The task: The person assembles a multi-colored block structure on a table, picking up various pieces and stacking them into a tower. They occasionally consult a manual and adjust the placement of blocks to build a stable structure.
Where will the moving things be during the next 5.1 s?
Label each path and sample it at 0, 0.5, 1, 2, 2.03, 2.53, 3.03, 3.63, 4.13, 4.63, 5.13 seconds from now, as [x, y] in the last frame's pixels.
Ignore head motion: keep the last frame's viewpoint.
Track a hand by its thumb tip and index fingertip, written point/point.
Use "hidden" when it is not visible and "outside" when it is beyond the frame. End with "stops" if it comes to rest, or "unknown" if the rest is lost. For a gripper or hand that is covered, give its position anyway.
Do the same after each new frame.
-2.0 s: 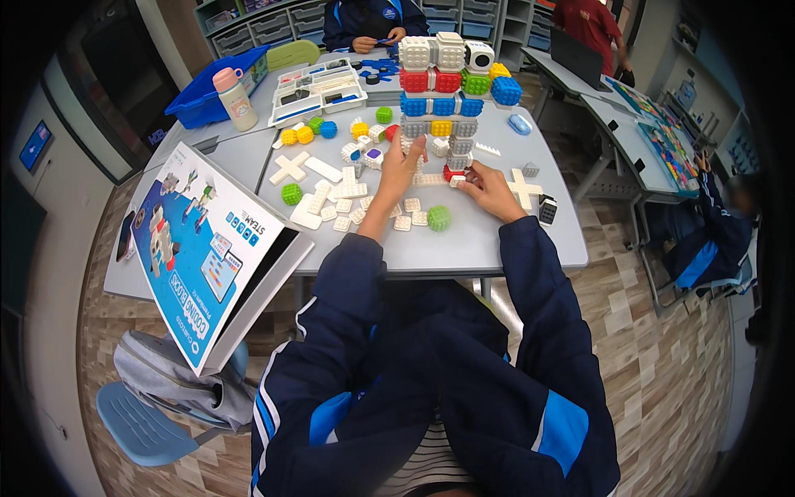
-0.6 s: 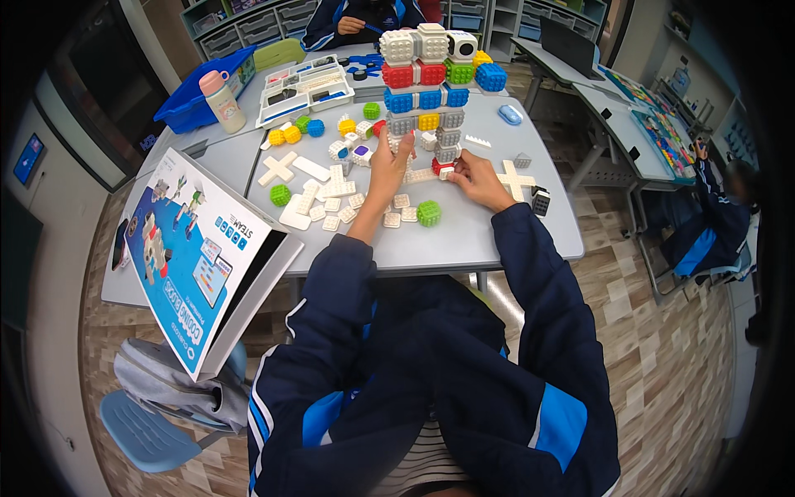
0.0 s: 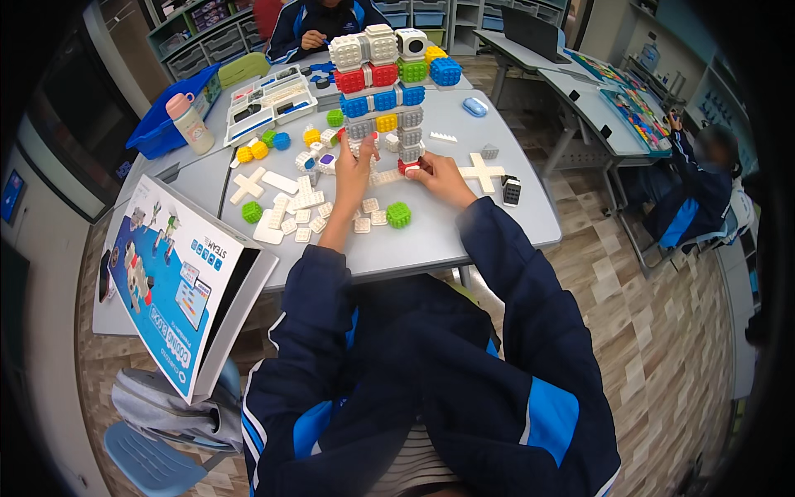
black wedge block: [512, 186] [509, 185] [448, 202] [412, 177] [410, 176] [389, 162] [380, 159] [378, 162] [387, 161] [394, 167] [446, 168]
black wedge block: [511, 196] [515, 194] [461, 202] hidden hidden hidden hidden [396, 164] [441, 182] [490, 187] [490, 187]
left hand: [372, 136]/[366, 132] [374, 137]/[369, 136] [373, 135]/[358, 130] [379, 137]/[364, 130] [378, 136]/[362, 128] [383, 149]/[365, 141] [394, 158]/[383, 152] [386, 155]/[384, 153] [402, 166]/[386, 156] [407, 176]/[396, 153] [391, 162]/[382, 155]
right hand: [407, 175]/[410, 160] [505, 187]/[522, 176] [456, 209]/[455, 191] [430, 179]/[445, 184] [430, 178]/[447, 186] [403, 164]/[400, 154] [398, 150]/[389, 160] [406, 148]/[394, 179] [433, 181]/[443, 167] [387, 167]/[402, 158] [436, 172]/[441, 150]

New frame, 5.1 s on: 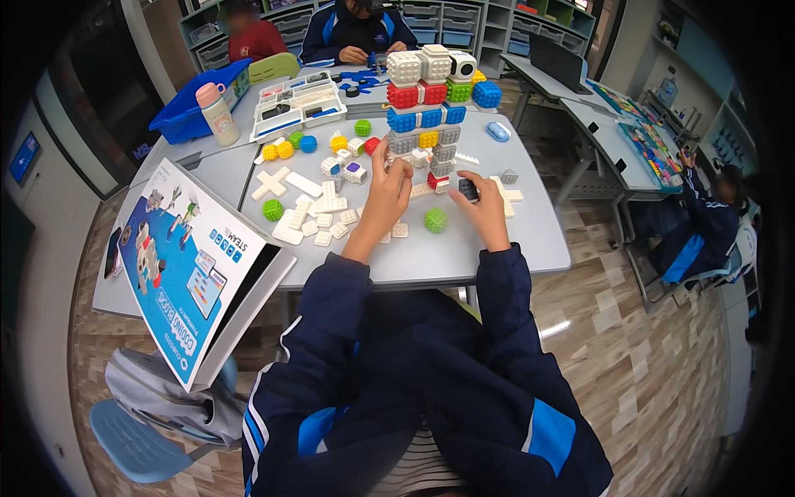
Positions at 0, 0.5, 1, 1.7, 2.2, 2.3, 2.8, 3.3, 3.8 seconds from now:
black wedge block: [467, 189] [460, 191] [455, 187] [453, 183] [449, 188] stops
black wedge block: [509, 211] [509, 211] [509, 211] [509, 211] [509, 211] [509, 211] [509, 211] [502, 221] [409, 306]
left hand: [415, 177]/[408, 169] [426, 179]/[407, 149] [429, 189]/[431, 174] [423, 192]/[426, 176] [427, 188]/[423, 168] [428, 185]/[423, 164] [431, 185]/[420, 159] [390, 208]/[356, 178] [389, 298]/[411, 307]
right hand: [457, 191]/[464, 171] [452, 194]/[465, 184] [448, 196]/[463, 186] [444, 194]/[460, 185] [459, 200]/[469, 187] [464, 204]/[471, 192] [526, 202]/[528, 193] [492, 230]/[509, 209] [408, 309]/[410, 293]

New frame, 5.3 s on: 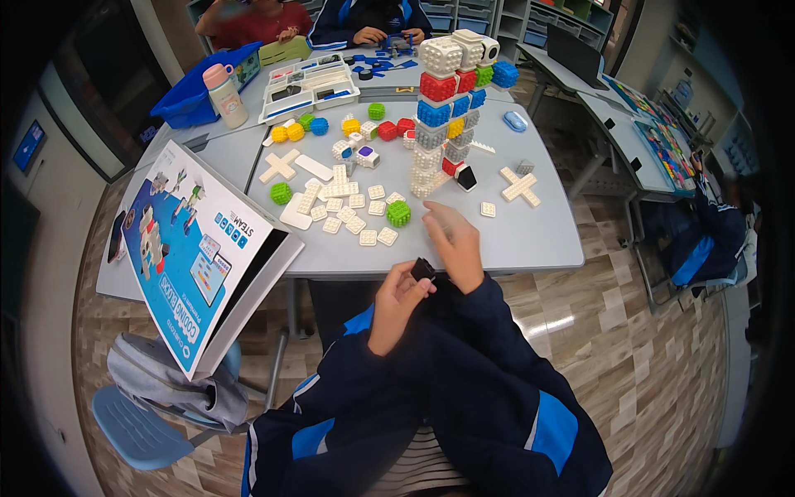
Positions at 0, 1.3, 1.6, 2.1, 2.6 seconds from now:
black wedge block: [422, 270] [475, 204] [515, 207] [521, 205] hidden
small white square connector: [488, 210] [488, 210] [488, 210] [490, 210] [446, 217]
left hand: [426, 280]/[424, 263] [403, 188]/[399, 170] [424, 203]/[420, 187] [490, 230]/[492, 206] [448, 225]/[446, 209]
right hand: [429, 220]/[430, 205] [469, 212]/[477, 198] [513, 210]/[520, 200] [523, 212]/[522, 192] [457, 223]/[460, 206]

